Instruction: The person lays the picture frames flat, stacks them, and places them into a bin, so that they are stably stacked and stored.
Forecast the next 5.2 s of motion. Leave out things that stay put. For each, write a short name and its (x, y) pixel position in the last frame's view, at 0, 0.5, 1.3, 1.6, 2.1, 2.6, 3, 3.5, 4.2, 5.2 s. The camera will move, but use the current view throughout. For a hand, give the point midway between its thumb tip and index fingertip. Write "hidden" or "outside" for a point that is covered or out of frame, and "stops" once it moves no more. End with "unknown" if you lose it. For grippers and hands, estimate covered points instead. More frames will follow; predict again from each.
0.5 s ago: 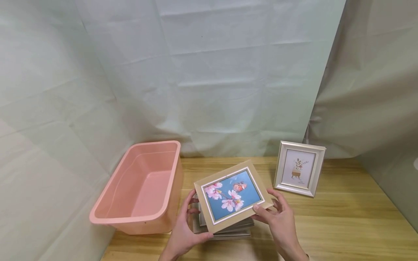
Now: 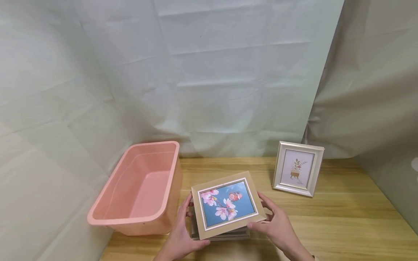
right hand: (246, 208) (245, 215) (240, 216) (240, 215) (240, 215) (239, 215) (240, 216) (252, 210) (313, 180) unknown

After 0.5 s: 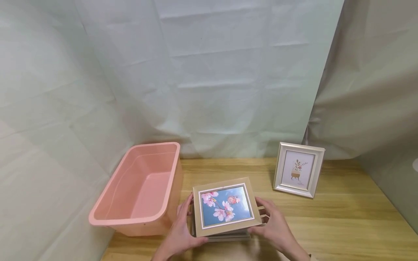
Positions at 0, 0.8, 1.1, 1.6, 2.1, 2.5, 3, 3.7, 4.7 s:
right hand: (245, 216) (240, 217) (240, 217) (240, 216) (239, 216) (240, 217) (252, 211) (313, 181) unknown

